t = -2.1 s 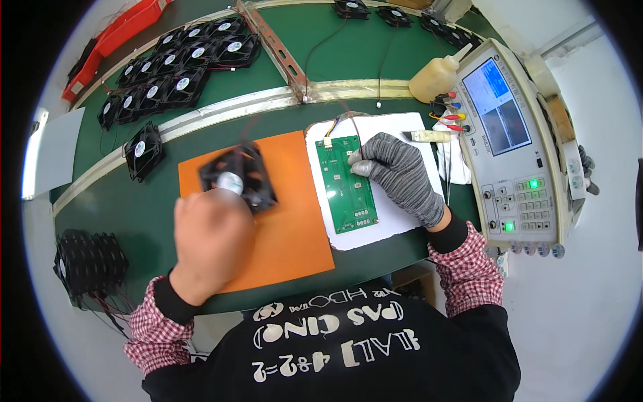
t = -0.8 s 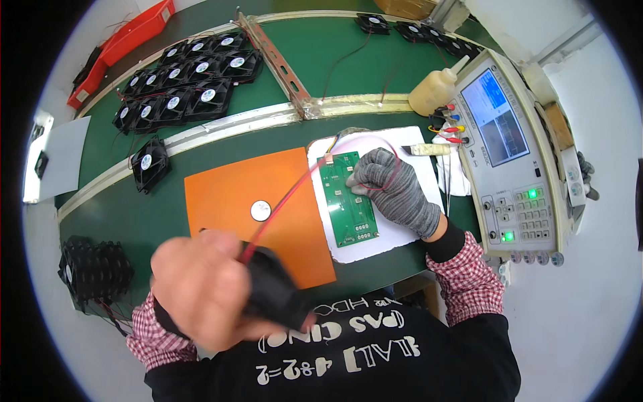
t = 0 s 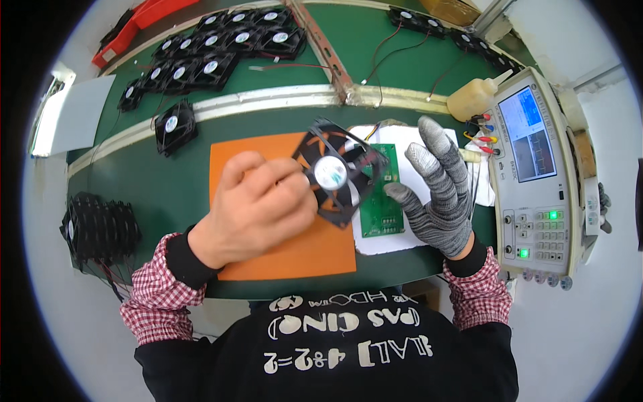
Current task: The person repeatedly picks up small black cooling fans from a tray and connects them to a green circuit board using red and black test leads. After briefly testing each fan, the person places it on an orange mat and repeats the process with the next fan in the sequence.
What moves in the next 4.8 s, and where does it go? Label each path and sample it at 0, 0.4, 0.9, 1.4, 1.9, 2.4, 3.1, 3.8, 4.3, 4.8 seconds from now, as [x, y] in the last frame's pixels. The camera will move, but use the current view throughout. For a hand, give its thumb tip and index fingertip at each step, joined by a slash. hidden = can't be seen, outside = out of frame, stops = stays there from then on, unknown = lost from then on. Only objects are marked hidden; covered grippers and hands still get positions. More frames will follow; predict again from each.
black cooling fan: [337, 172] [279, 195] [259, 175] [301, 203] [302, 202] [276, 289] [434, 27] stops
black cooling fan: [211, 69] [211, 69] [211, 69] [211, 69] [211, 69] [211, 69] [280, 69] [284, 183] [300, 197] [311, 282]
left hand: [294, 194]/[300, 197] [243, 203]/[249, 198] [255, 196]/[243, 133] [294, 236]/[298, 165] [314, 231]/[313, 164] [269, 386]/[308, 252] [281, 95]/[278, 85] [275, 219]/[273, 213] [306, 238]/[297, 153] [302, 298]/[302, 237]
right hand: [394, 185]/[400, 146] [362, 220]/[355, 206] [397, 206]/[386, 193] [385, 184]/[387, 172] [379, 188]/[385, 175] [382, 189]/[385, 175] [401, 173]/[414, 144] [394, 173]/[391, 166] [393, 180]/[390, 172] [387, 185]/[386, 174]

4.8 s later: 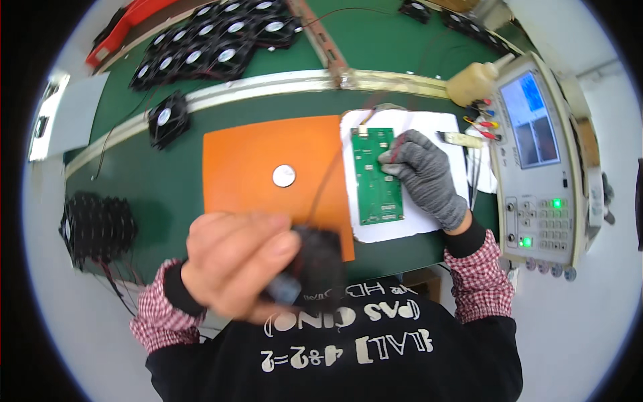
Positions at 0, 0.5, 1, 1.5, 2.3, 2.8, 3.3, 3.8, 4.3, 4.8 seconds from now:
black cooling fan: [306, 269] [363, 189] [442, 18] stops
black cooling fan: [168, 119] [168, 119] [168, 119] [167, 114] [162, 98] [303, 172] [113, 237] [388, 43] [402, 1] [402, 1]
black cooling fan: [227, 58] [227, 58] [227, 58] [227, 58] [227, 58] [227, 58] [227, 58] [227, 58] [296, 28] [127, 98]
black cooling fan: [195, 58] [195, 58] [195, 58] [195, 58] [195, 58] [195, 58] [195, 58] [195, 58] [233, 71] [223, 101]
left hand: [298, 286]/[296, 222] [361, 227]/[362, 109] [197, 93]/[186, 78] [187, 176]/[151, 148] [217, 120]/[180, 46] [310, 216]/[309, 135] [175, 247]/[215, 207] [363, 76]/[369, 2] [306, 78]/[304, 76] [167, 109]/[163, 134]
right hand: [388, 171]/[386, 160] [392, 162]/[393, 154] [399, 164]/[407, 144] [384, 203]/[367, 183] [412, 167]/[411, 155] [385, 168]/[386, 160] [384, 176]/[384, 163] [390, 165]/[392, 154] [402, 160]/[420, 126] [402, 161]/[393, 147]

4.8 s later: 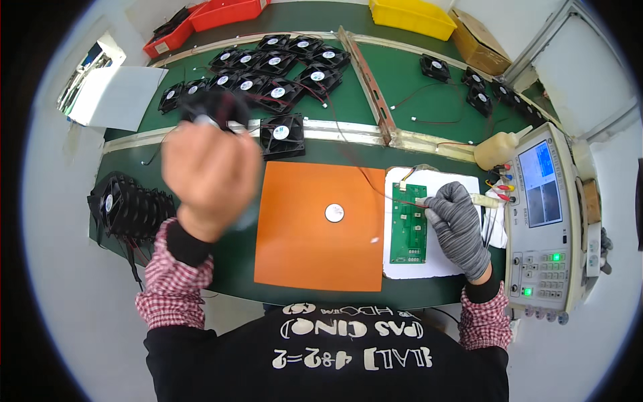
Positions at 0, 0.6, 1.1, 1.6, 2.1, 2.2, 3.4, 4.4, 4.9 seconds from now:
black cooling fan: [214, 116] [342, 212] [349, 216] [350, 218] [356, 222] [349, 212] [471, 83] stops
black cooling fan: [282, 136] [282, 136] [282, 136] [282, 136] [282, 136] [282, 136] [282, 136] [311, 163] [342, 213]
left hand: [250, 138]/[246, 159] [327, 229]/[351, 177] [340, 247]/[358, 187] [341, 249]/[358, 186] [348, 251]/[362, 194] [344, 245]/[355, 183] [387, 133]/[374, 82] [294, 200]/[299, 192] [340, 242]/[350, 179]
right hand: [428, 214]/[423, 201] [427, 224]/[423, 218] [416, 218]/[420, 208] [413, 220]/[421, 213] [413, 221]/[422, 217] [413, 220]/[422, 215] [434, 207]/[440, 199] [423, 213]/[421, 205] [406, 219]/[420, 212]

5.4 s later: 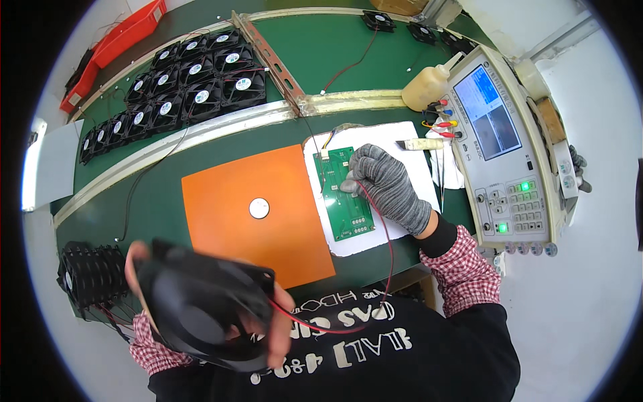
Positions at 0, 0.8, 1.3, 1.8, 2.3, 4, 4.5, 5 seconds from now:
black cooling fan: [208, 307] [369, 20] stops
black cooling fan: [243, 87] [250, 87] [283, 102] [178, 145] [274, 209] [359, 24] stops
black cooling fan: [202, 99] [202, 99] [202, 99] [202, 99] [202, 99] [109, 111] [276, 204] [269, 290]
left hand: [233, 355]/[267, 284] [251, 101]/[247, 96] [265, 132]/[259, 134] [184, 202]/[185, 195] [284, 237]/[268, 175] [92, 104]/[85, 101] [287, 236]/[272, 167] [290, 303]/[278, 298]
right hand: [346, 189]/[357, 178] [366, 172]/[373, 157] [365, 174]/[372, 142] [380, 169]/[372, 162] [350, 188]/[354, 179] [369, 271]/[356, 259] [356, 178]/[346, 151] [355, 192]/[337, 176]

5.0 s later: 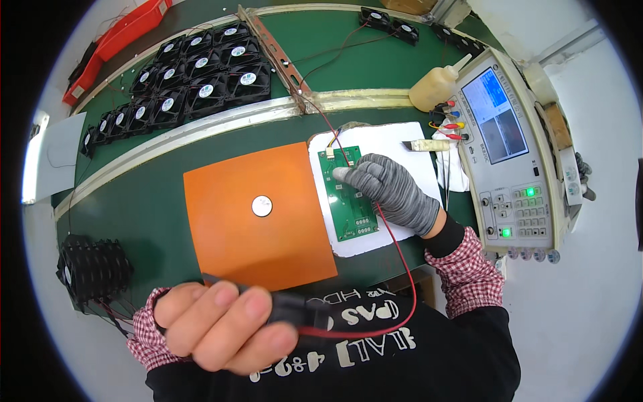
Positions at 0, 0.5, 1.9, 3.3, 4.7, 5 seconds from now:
black cooling fan: [271, 307] [255, 332] [379, 24] hidden hidden hidden
black cooling fan: [248, 81] [248, 81] [262, 206] [280, 203] [343, 150] [382, 22]
black cooling fan: [206, 93] [206, 93] [206, 93] [206, 93] [206, 93] [249, 87]
left hand: [292, 315]/[280, 315] [254, 315]/[211, 378] [228, 226]/[232, 220] [291, 237]/[280, 165] [318, 155]/[320, 99] [241, 105]/[240, 102]
right hand: [355, 193]/[337, 177] [356, 188]/[356, 178] [363, 182]/[361, 173] [361, 190]/[349, 183] [360, 181]/[359, 172] [381, 163]/[387, 137]

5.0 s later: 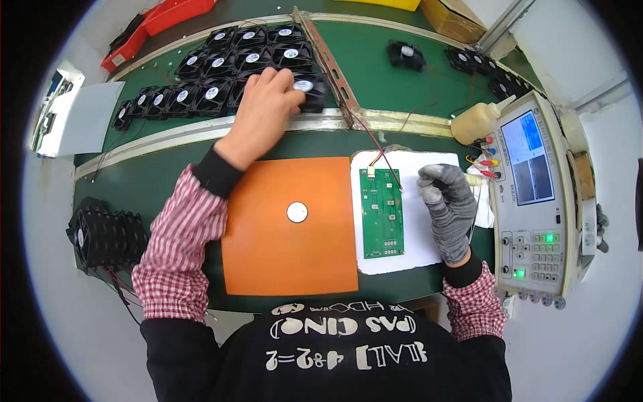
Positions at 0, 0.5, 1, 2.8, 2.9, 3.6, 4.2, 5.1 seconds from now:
black cooling fan: [304, 91] [238, 131] [313, 221] [420, 42] [420, 42] hidden hidden hidden
black cooling fan: [240, 92] [240, 92] [240, 92] [189, 139] [197, 145] [307, 231] [311, 236] [306, 251]
small brush with cream handle: [472, 180] [472, 180] [472, 180] [472, 180] [472, 180] [472, 180] [472, 180] [430, 201]
left hand: [293, 106]/[293, 104] [217, 181]/[219, 172] [305, 247]/[308, 184] [205, 212]/[201, 209] [201, 208]/[198, 204] [312, 273]/[306, 194] [308, 265]/[319, 202] [306, 282]/[295, 222]
right hand: [420, 190]/[430, 166] [418, 202]/[408, 192] [384, 212]/[396, 200] [403, 220]/[394, 210] [403, 215]/[394, 205] [396, 206]/[391, 191] [399, 210]/[390, 202] [428, 213]/[423, 194]

